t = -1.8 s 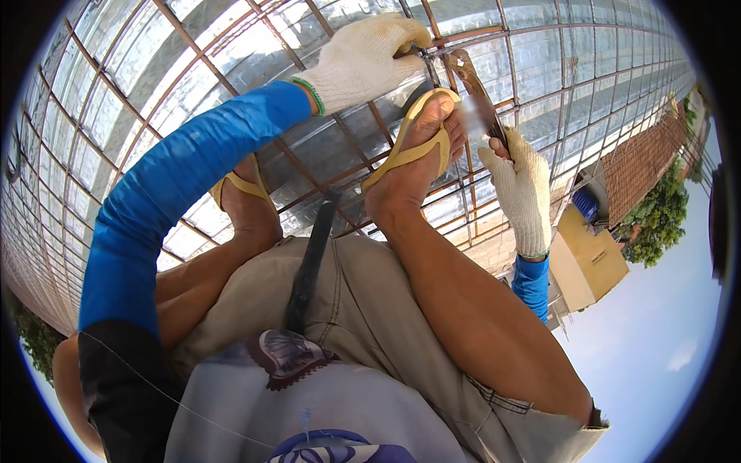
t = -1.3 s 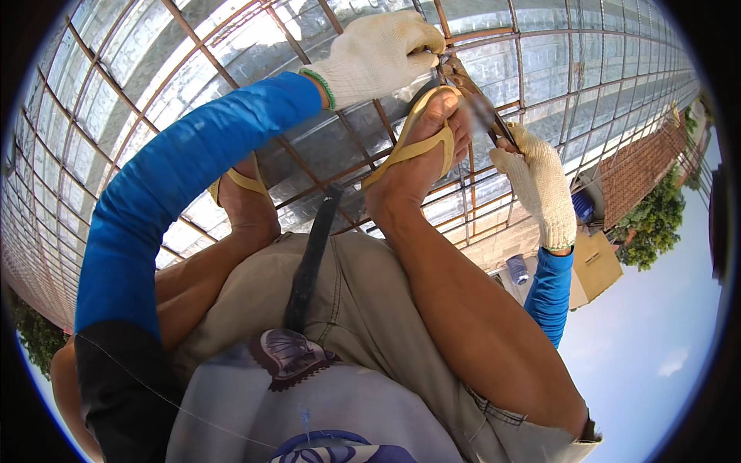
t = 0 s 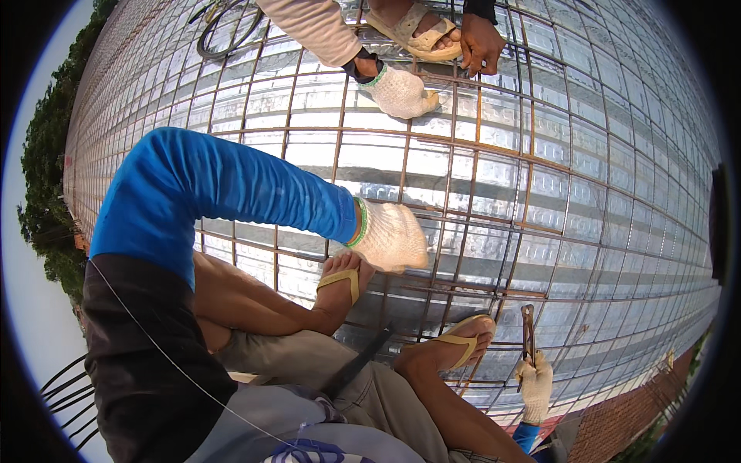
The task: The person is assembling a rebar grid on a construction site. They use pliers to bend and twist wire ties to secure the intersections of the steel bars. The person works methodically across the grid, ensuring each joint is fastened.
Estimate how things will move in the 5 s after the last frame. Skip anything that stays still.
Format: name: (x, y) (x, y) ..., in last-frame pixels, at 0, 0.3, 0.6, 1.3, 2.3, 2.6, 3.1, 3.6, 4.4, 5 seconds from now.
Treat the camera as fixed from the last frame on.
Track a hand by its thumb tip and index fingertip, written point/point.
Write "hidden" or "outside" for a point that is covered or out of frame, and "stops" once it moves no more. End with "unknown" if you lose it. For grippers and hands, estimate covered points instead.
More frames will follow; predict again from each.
rusty steel pliers: (529, 335) (534, 324) (534, 320) hidden (522, 341) stops
left hand: (395, 267)/(402, 255) (292, 213)/(296, 202) (312, 227)/(310, 218) (294, 306)/(272, 283) (308, 279)/(307, 262) (394, 223)/(410, 196) (552, 322)/(544, 314) (575, 318)/(570, 320) (587, 311)/(585, 309) (594, 310)/(591, 313)
right hand: (525, 362)/(524, 364) (514, 344)/(523, 339) (515, 346)/(533, 332) (562, 246)/(568, 231) (581, 329)/(591, 324) (573, 317)/(583, 312) (572, 316)/(572, 313) (575, 312)/(577, 310) (591, 318)/(589, 315) (593, 324)/(591, 317)

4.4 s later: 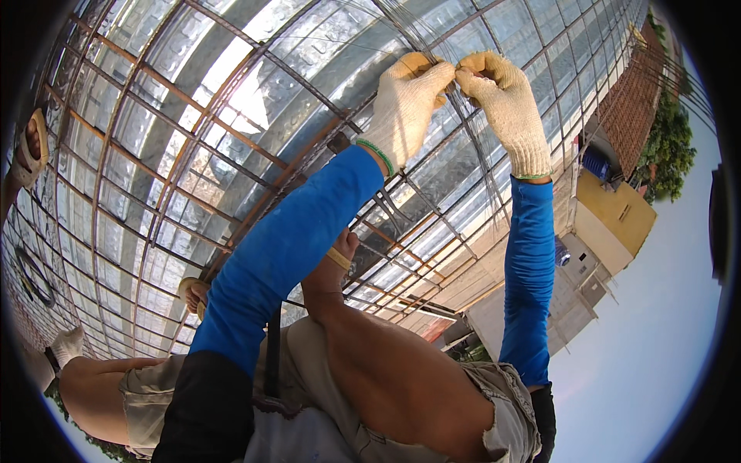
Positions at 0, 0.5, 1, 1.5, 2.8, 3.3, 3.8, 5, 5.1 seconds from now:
bundle of thin tie wires: (450, 86) (458, 88) (502, 35) outside hidden hidden hidden hidden hidden
single length of tie wire: hidden hidden hidden hidden hidden hidden hidden (410, 126) (390, 124)
left hand: (450, 67)/(449, 63) (458, 59)/(463, 63) (497, 2)/(505, 16) (545, 11)/(511, 13) (398, 68)/(440, 86) (327, 76)/(373, 67) (341, 99)/(379, 71) (384, 156)/(406, 139) (399, 151)/(407, 134)
right hand: (463, 75)/(458, 71) (474, 83)/(465, 72) (662, 256)/(667, 242) (651, 337)/(656, 336) (488, 303)/(482, 288) (474, 308)/(467, 304) (460, 295)/(453, 289) (433, 153)/(432, 78) (398, 140)/(381, 61)

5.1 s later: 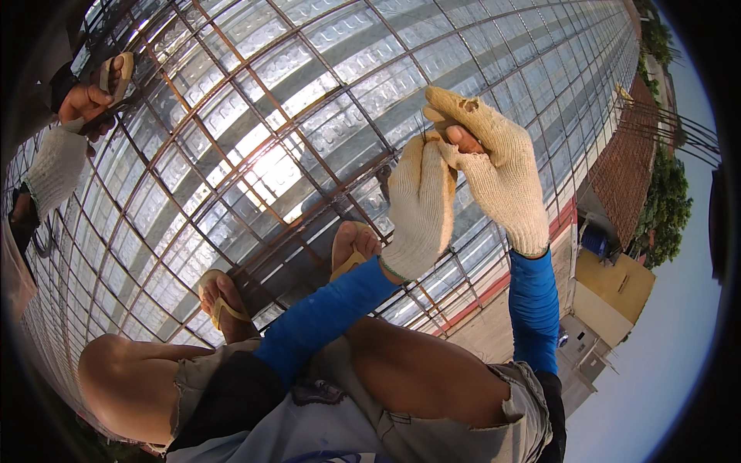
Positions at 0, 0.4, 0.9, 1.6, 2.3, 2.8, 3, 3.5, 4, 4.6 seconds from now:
single length of tie wire: (439, 134) (436, 137) (438, 142) (441, 158) (437, 207) (501, 181) (487, 191) (450, 197) (377, 229) (366, 234)
left hand: (443, 152)/(445, 148) (440, 154)/(442, 147) (430, 152)/(434, 146) (342, 95)/(370, 88) (361, 95)/(390, 87) (398, 106)/(426, 101) (403, 116)/(433, 111) (306, 93)/(332, 78) (241, 83)/(258, 63) (259, 78)/(274, 70)
right hand: (446, 139)/(439, 96) (437, 135)/(433, 109) (433, 143)/(431, 120) (463, 210)/(462, 196) (497, 268)/(502, 255) (571, 268)/(569, 254) (529, 255)/(526, 253) (557, 272)/(562, 259) (493, 316)/(493, 312) (478, 332)/(473, 329)

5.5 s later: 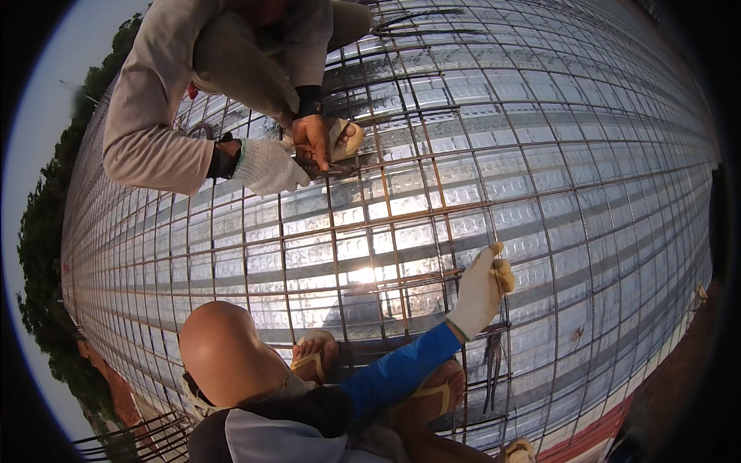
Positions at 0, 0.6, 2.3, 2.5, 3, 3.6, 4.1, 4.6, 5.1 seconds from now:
single length of tie wire: hidden hidden hidden hidden hidden hidden (515, 307) (506, 278) (504, 275)
left hand: (489, 248)/(501, 244) (513, 274)/(522, 275) (487, 242)/(496, 241) (484, 236)/(493, 234) (479, 248)/(488, 246) (512, 295)/(519, 291) (490, 266)/(491, 268) (486, 253)/(483, 243) (489, 251)/(486, 242)
right hand: (507, 424)/(505, 423) (516, 424)/(514, 423) outside/(507, 461) (507, 455)/(507, 450) outside (506, 369)/(521, 342) (536, 347)/(536, 331) (527, 300)/(528, 292) (516, 296)/(520, 294)

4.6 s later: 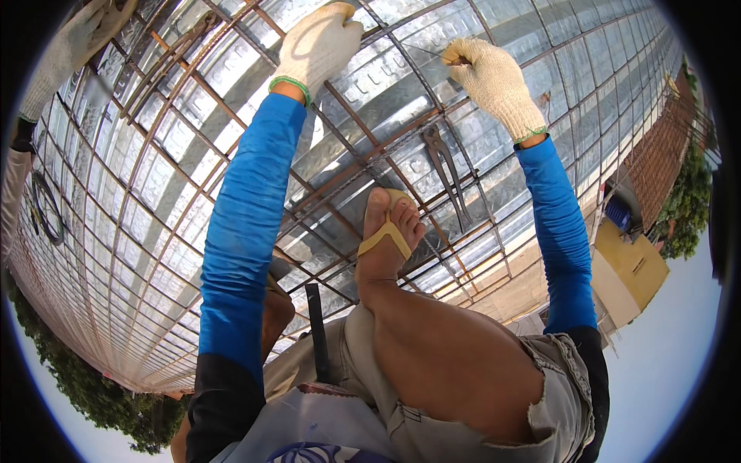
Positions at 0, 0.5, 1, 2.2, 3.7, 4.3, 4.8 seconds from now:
single length of tie wire: (411, 46) (405, 43) (403, 42) (393, 35) (407, 14) (405, 20) (408, 22)
left hand: (361, 25)/(352, 15) (361, 21)/(354, 12) (360, 19)/(358, 16) (382, 36)/(380, 27) (406, 29)/(392, 25) (398, 30)/(385, 26) (400, 40)/(388, 28)
right hand: (458, 68)/(454, 56) (438, 66)/(443, 62) (432, 66)/(430, 56) (406, 61)/(406, 49) (420, 9)/(422, 6) (420, 10)/(415, 11) (428, 28)/(422, 24)

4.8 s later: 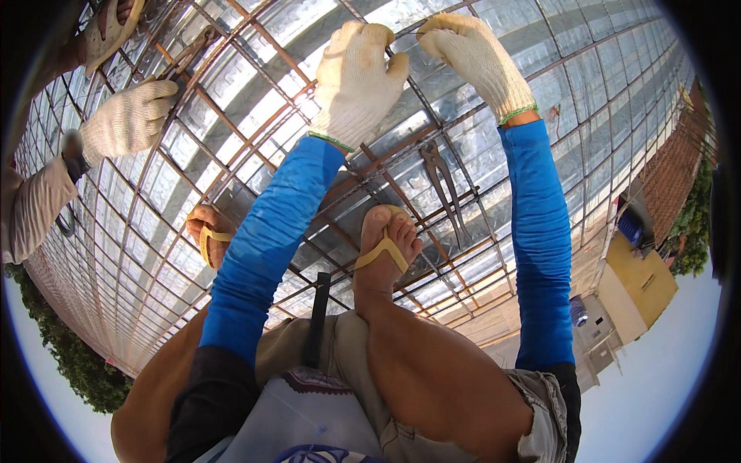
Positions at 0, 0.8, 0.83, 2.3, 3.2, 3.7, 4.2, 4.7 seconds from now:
rusty steel pliers: (441, 186) (441, 186) (441, 186) (461, 86) (452, 58) (450, 55) (445, 51) (456, 71)
single length of tie wire: (405, 32) (405, 56) (409, 56) (405, 62) (402, 56) (436, 72) (428, 59) (444, 90)
left hand: (397, 52)/(385, 39) (367, 49)/(379, 38) (367, 48)/(379, 38) (441, 69)/(456, 75) (440, 54)/(460, 65) (423, 71)/(413, 69) (458, 71)/(469, 78) (487, 132)/(491, 148)
right hand: (426, 39)/(421, 34) (426, 76)/(427, 70) (428, 78)/(433, 70) (466, 83)/(474, 66) (513, 74)/(468, 26) (511, 71)/(494, 46) (497, 69)/(479, 46) (484, 110)/(502, 119)

